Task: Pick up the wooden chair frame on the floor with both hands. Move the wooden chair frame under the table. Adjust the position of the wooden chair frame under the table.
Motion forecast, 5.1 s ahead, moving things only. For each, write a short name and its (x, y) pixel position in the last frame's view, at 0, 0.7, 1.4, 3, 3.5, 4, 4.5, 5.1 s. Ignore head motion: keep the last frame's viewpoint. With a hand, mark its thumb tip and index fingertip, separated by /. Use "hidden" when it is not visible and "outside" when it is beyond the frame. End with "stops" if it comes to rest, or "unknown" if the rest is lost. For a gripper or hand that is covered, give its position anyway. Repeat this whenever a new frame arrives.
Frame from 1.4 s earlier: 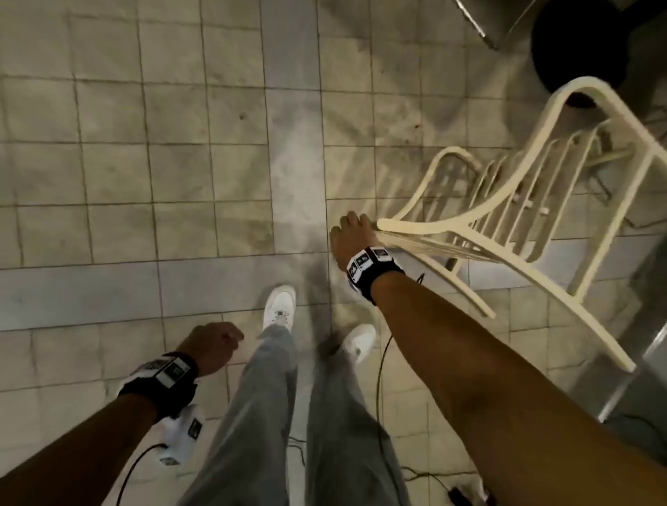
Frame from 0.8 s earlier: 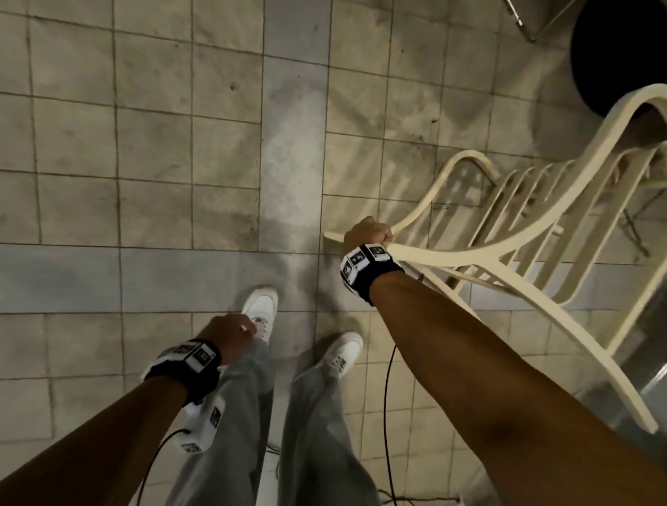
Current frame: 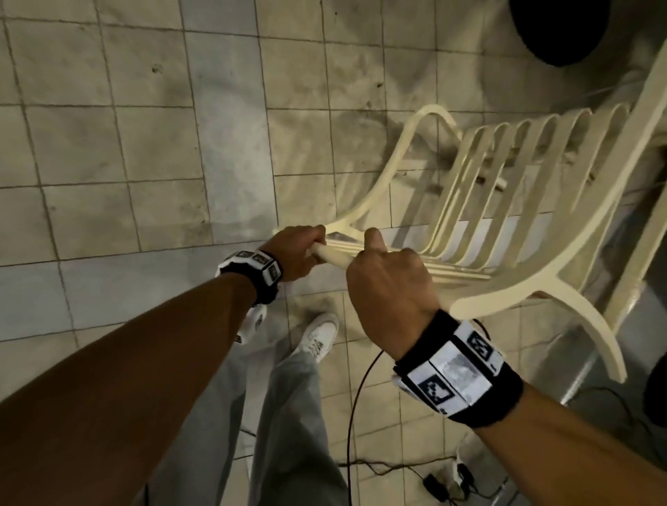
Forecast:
cream slatted wooden chair frame: (500, 214) outside outside outside outside outside outside outside
left hand: (325, 260)/(320, 250) (570, 411)/(518, 352) outside/(613, 458) unknown
right hand: (374, 268)/(359, 260) outside outside outside unknown

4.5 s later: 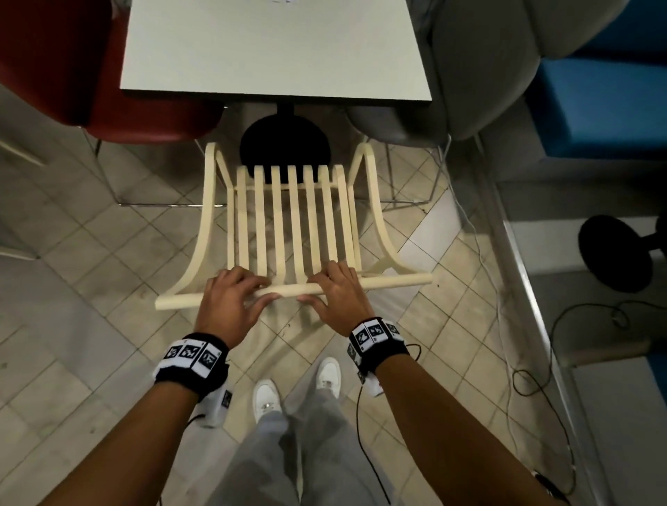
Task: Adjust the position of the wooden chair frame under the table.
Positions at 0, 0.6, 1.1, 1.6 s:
cream slatted wooden chair frame: (292, 227) (290, 199) (290, 187) (289, 181)
left hand: (275, 298)/(267, 284) (268, 255)/(261, 251) (262, 243)/(259, 231) (258, 247)/(256, 224)
right hand: (301, 295)/(313, 282) (322, 255)/(331, 247) (319, 238)/(330, 231) (327, 242)/(328, 220)

